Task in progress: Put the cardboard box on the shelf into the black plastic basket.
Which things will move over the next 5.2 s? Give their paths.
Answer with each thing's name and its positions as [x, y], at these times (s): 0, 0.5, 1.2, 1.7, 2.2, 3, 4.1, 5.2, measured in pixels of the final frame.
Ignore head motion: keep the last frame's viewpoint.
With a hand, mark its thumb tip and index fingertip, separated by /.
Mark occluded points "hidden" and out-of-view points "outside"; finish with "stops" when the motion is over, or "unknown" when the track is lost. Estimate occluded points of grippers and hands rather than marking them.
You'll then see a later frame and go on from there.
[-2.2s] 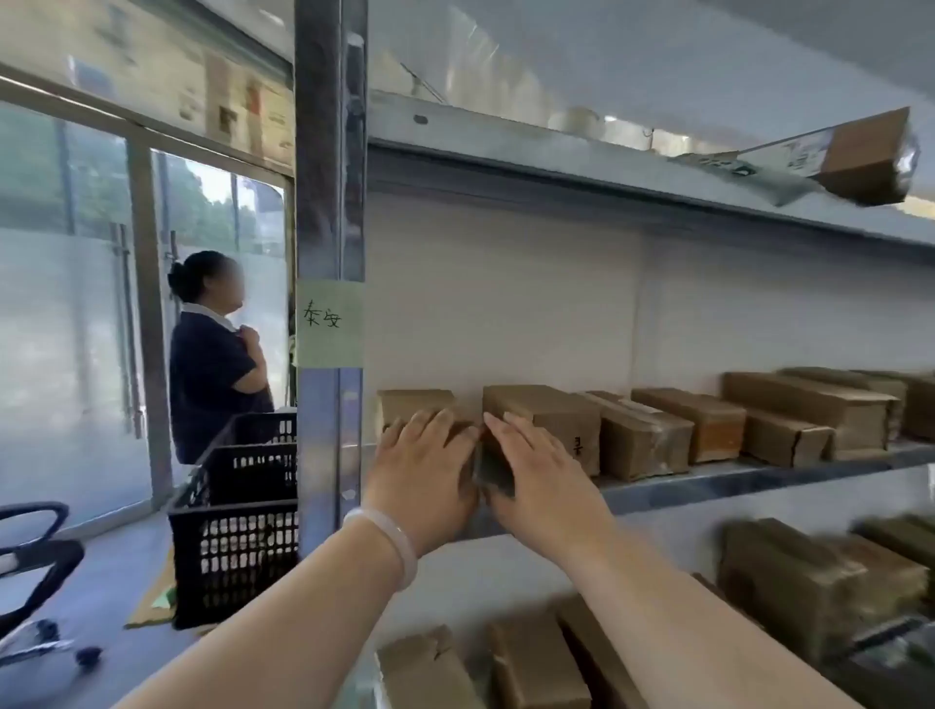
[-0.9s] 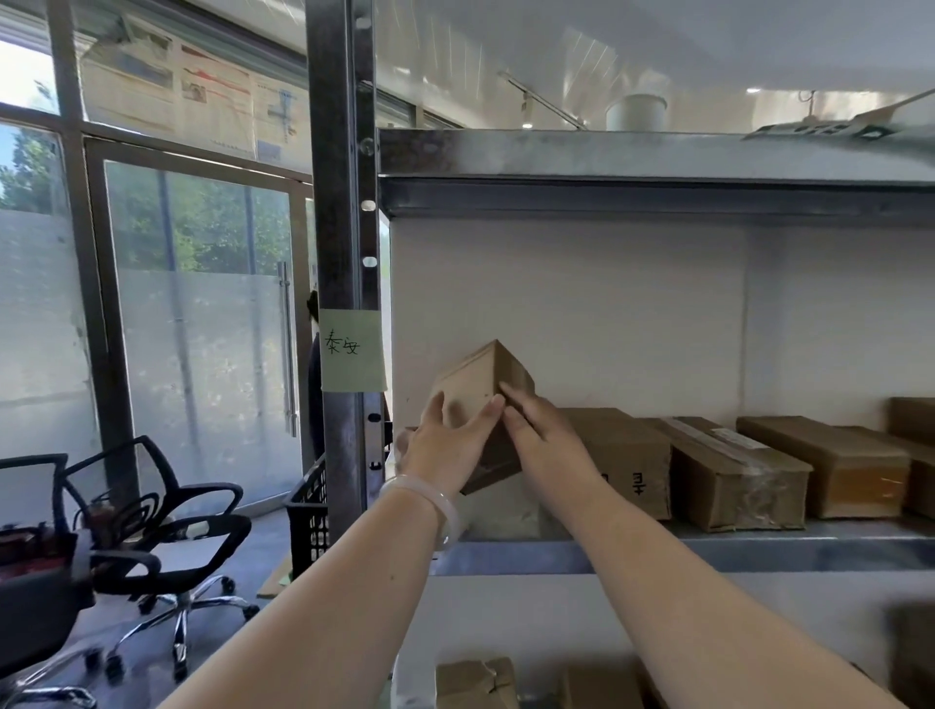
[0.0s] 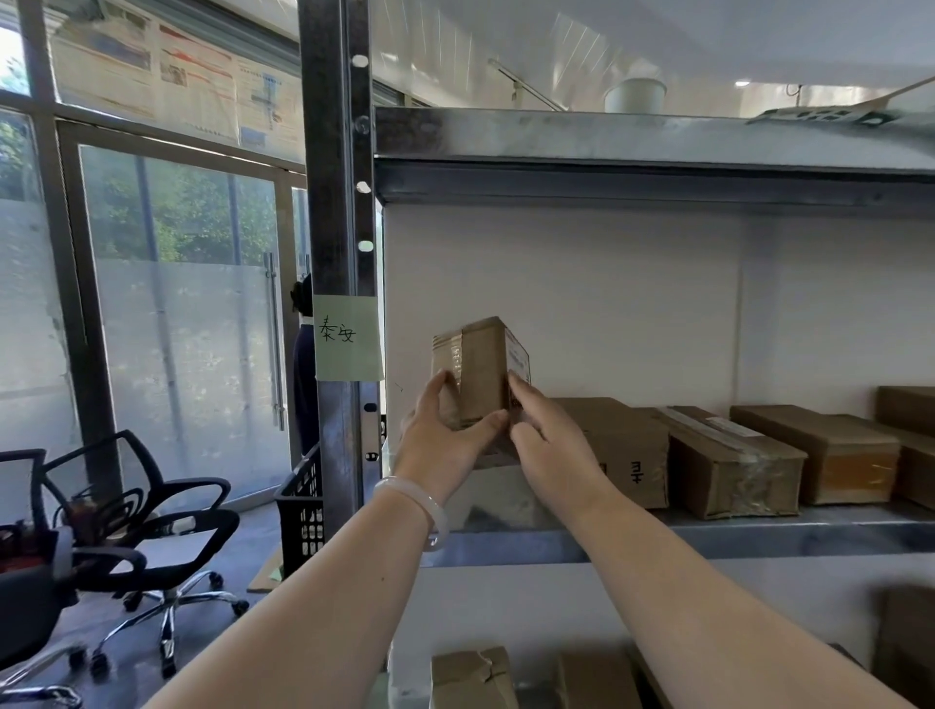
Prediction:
small cardboard box with white label and red-printed tape: [481, 377] [481, 402] [459, 436] [484, 459] stops
cardboard box with green note and barcode label: [617, 449] [617, 449] [617, 449] [617, 449] [617, 449] [643, 457] [623, 395] [630, 382]
left hand: [507, 412]/[450, 368] [456, 401]/[446, 383] [451, 414]/[437, 395] [492, 398]/[488, 368] [597, 411]/[574, 387] [631, 418]/[592, 405] [604, 394]/[567, 364] [666, 408]/[556, 357]
right hand: [517, 423]/[506, 371] [509, 417]/[523, 383] [480, 418]/[485, 402] [507, 389]/[515, 356] [644, 381]/[643, 350] [667, 392]/[650, 373] [676, 376]/[671, 347] [672, 395]/[658, 358]

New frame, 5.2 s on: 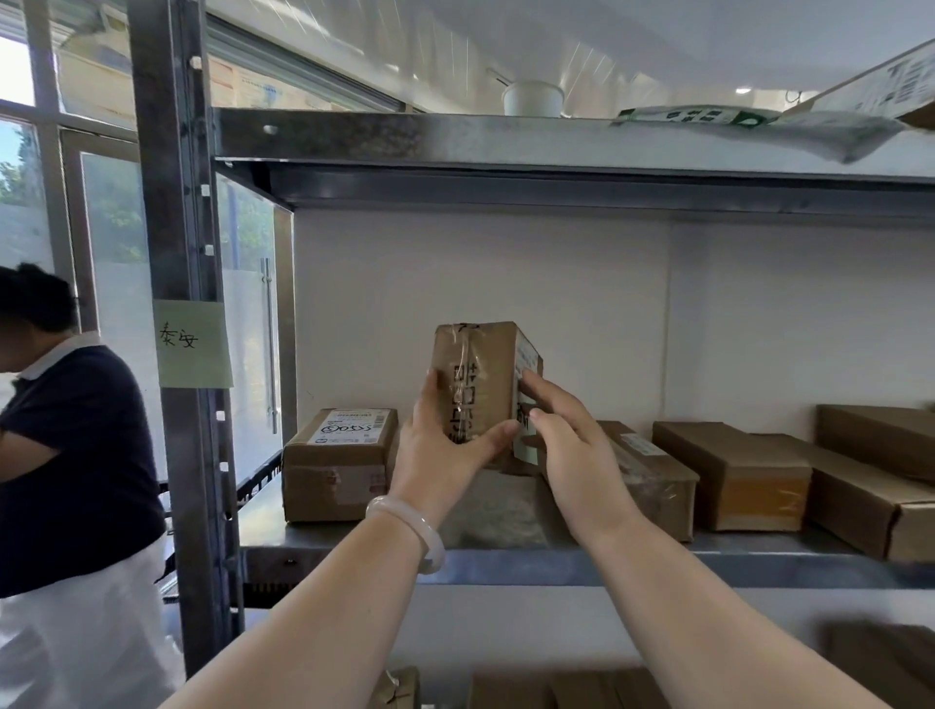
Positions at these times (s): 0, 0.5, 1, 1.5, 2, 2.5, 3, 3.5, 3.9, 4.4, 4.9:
cardboard box with green note and barcode label: [486, 395] [501, 380] [505, 379] [393, 350] [315, 389] hidden hidden hidden hidden hidden hidden
left hand: [518, 423]/[437, 367] [482, 400]/[456, 363] [464, 393]/[469, 347] [382, 400]/[362, 319] [293, 464]/[271, 352] unknown
right hand: [536, 410]/[521, 370] [522, 403]/[547, 353] [516, 405]/[549, 344] [406, 388]/[426, 316] [342, 449]/[355, 346] unknown

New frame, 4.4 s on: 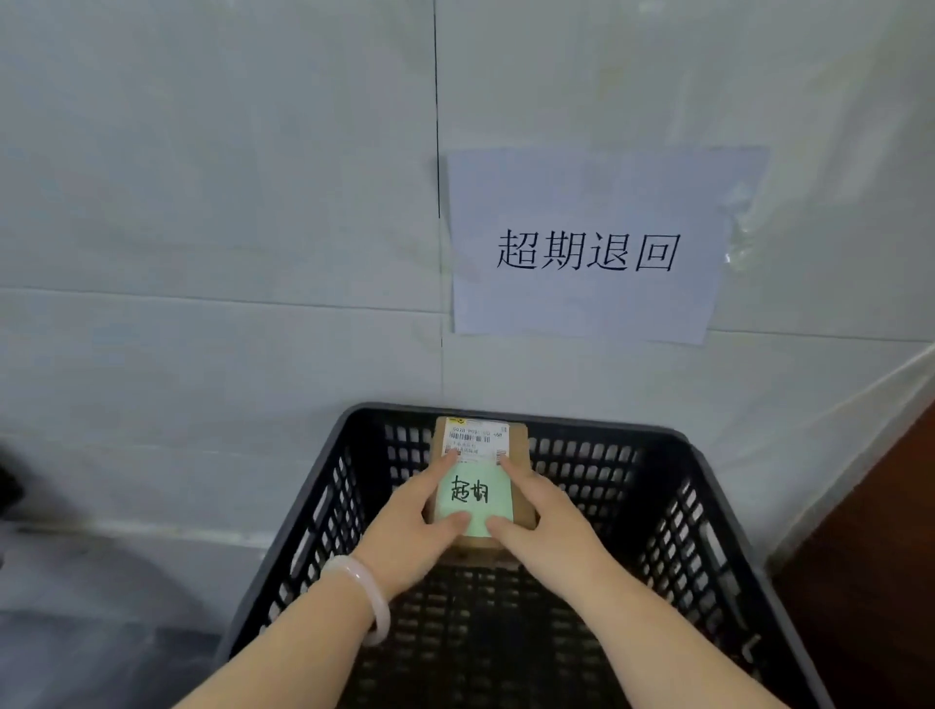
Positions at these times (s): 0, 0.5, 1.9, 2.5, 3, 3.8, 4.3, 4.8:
cardboard box with green note and barcode label: [479, 482] [416, 528] [389, 554] hidden hidden hidden hidden hidden
left hand: [466, 512]/[459, 448] [405, 542]/[405, 490] [447, 459]/[431, 377] outside unknown
right hand: [486, 518]/[500, 451] [424, 558]/[436, 498] [434, 469]/[473, 378] outside unknown

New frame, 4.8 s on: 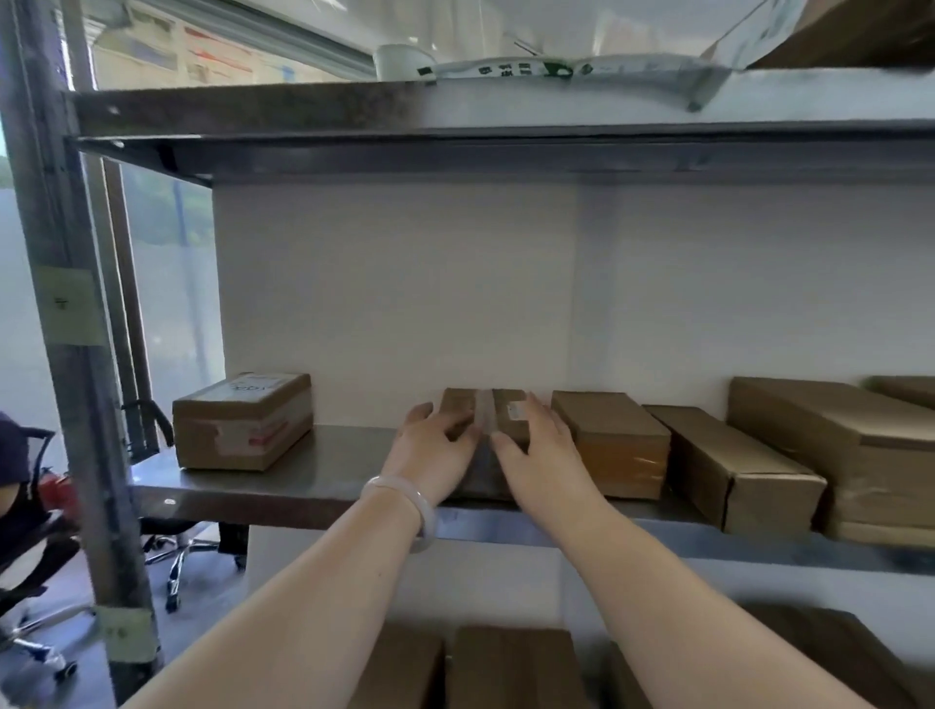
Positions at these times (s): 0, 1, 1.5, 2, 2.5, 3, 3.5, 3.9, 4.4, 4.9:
narrow cardboard box with clear tape and white label: [484, 436] [459, 372] [460, 397] [449, 415] [438, 424] stops
cardboard box with orange tape and green note: [614, 441] [614, 441] [614, 441] [614, 441] [614, 441] [614, 441] [615, 441] [619, 430] [621, 430] [618, 375]
left hand: [475, 423]/[473, 410] [472, 406]/[440, 370] [435, 387]/[443, 379] [449, 401]/[433, 362] [434, 389]/[421, 363] [573, 391]/[563, 331] [609, 398]/[587, 393] [615, 420]/[588, 384] [597, 423]/[582, 388] [583, 394]/[574, 360]
right hand: [495, 429]/[526, 390] [471, 447]/[472, 387] [470, 415]/[479, 376] [463, 398]/[484, 361] [444, 396]/[463, 365] [609, 358]/[626, 323] [692, 389]/[701, 349] [688, 394]/[692, 356] [688, 395]/[689, 355] [675, 381]/[684, 346]

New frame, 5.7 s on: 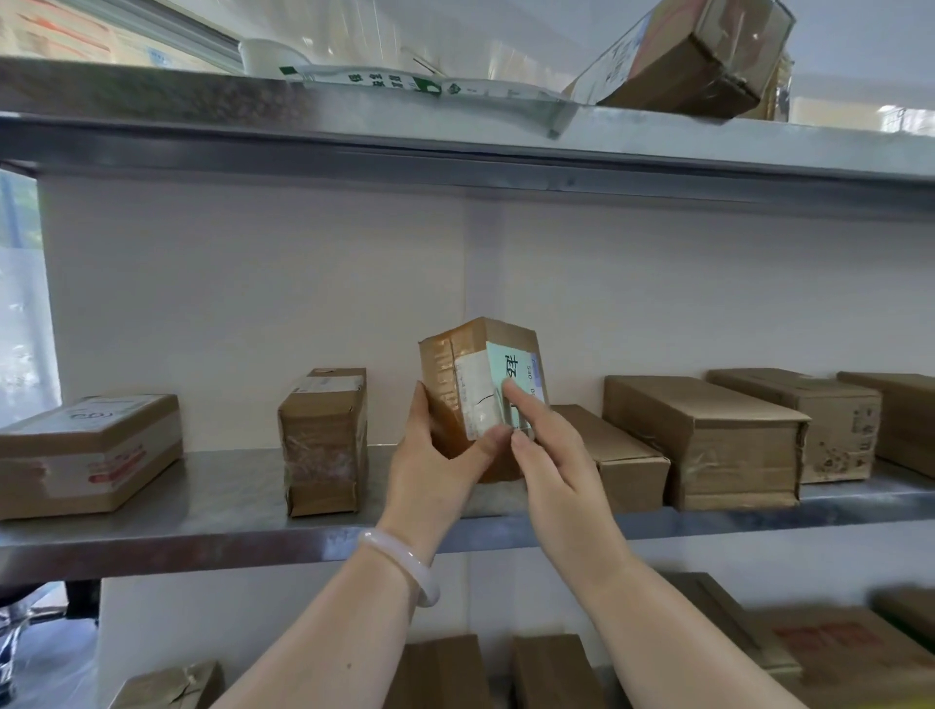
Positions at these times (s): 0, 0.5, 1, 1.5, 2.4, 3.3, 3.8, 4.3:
cardboard box with orange tape and green note: [484, 396] [536, 406] [836, 464] outside hidden hidden hidden hidden
left hand: [510, 425]/[464, 381] [515, 429]/[468, 368] [805, 517]/[763, 413] outside unknown
right hand: [516, 433]/[505, 386] [549, 439]/[570, 373] [833, 502]/[885, 431] unknown

